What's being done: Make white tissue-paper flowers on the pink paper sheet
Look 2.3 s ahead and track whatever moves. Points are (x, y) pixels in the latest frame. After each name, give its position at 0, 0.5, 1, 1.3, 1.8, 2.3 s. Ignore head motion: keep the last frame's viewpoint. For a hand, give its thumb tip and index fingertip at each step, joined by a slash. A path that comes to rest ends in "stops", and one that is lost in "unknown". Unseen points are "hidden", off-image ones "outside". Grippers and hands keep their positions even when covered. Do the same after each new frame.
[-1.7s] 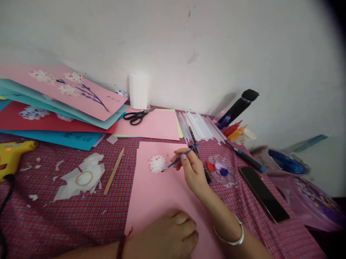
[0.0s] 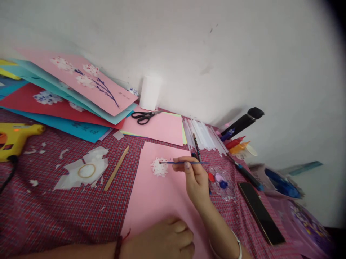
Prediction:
thin blue paintbrush: (185, 163) (180, 163) (187, 160) (187, 159) (229, 158) (237, 159)
left hand: outside/(188, 251) outside/(187, 252) outside/(188, 251) outside/(189, 250) outside/(192, 251) (195, 257)/(198, 247)
right hand: (187, 163)/(180, 161) (184, 162)/(177, 162) (193, 158)/(188, 157) (191, 157)/(187, 158) (233, 153)/(224, 153) (239, 156)/(231, 158)

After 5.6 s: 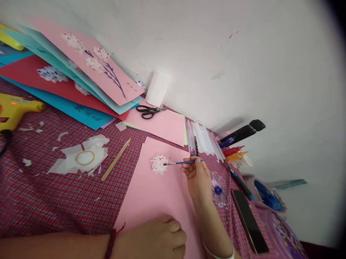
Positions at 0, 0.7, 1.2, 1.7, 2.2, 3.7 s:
thin blue paintbrush: (187, 163) (187, 165) (192, 169) (189, 166) (196, 157) (200, 194)
left hand: outside/(179, 254) outside/(178, 254) outside/(177, 254) outside/(182, 250) (178, 254)/(181, 245) outside
right hand: (195, 158)/(192, 159) (195, 161)/(190, 161) (197, 167)/(191, 165) (201, 164)/(193, 161) (221, 159)/(213, 157) (226, 223)/(213, 211)

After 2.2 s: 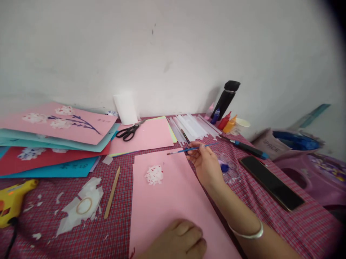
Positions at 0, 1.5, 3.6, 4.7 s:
thin blue paintbrush: (190, 149) (215, 180) stops
left hand: (203, 254)/(205, 243) outside (86, 189)/(84, 180) (80, 201)/(80, 190)
right hand: (201, 144)/(195, 145) (244, 199)/(227, 193) (209, 238)/(198, 230) (207, 234)/(194, 232)

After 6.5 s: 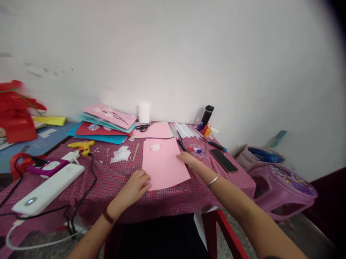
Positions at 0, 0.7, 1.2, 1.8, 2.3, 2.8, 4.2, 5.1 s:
left hand: (150, 184)/(151, 183) (147, 182)/(150, 184) (150, 191)/(149, 188) (149, 187)/(148, 189) stops

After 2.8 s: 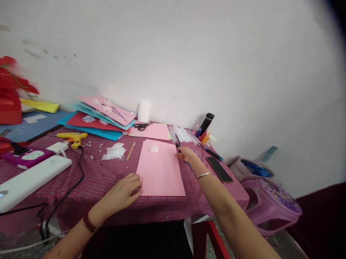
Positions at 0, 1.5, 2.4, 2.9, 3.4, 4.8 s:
right hand: (175, 148)/(175, 149) (167, 143)/(164, 142) (157, 141)/(158, 140) (157, 142)/(157, 142) (167, 137)/(164, 136) (174, 139)/(173, 139)

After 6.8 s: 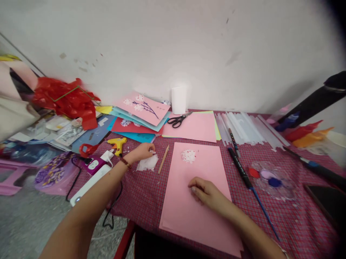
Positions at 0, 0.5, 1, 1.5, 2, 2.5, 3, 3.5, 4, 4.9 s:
small white tissue scrap: hidden hidden (151, 158) (113, 178) (137, 177) (152, 171) (168, 165) (171, 162) (173, 193) (176, 187)
left hand: (154, 153)/(154, 153) (151, 157)/(153, 160) (157, 156)/(157, 156) (118, 169)/(115, 176) (139, 171)/(134, 177) (161, 167)/(159, 166) (158, 167)/(160, 162) (162, 171)/(160, 161) (172, 195)/(179, 201) (126, 151)/(125, 154)
right hand: (192, 190)/(189, 190) (192, 189)/(189, 190) (186, 187)/(182, 186) (164, 165)/(162, 163) (150, 167)/(147, 165) (162, 171)/(160, 171) (170, 166)/(166, 163) (168, 161)/(172, 166) (173, 191)/(173, 199) (173, 186)/(179, 202)

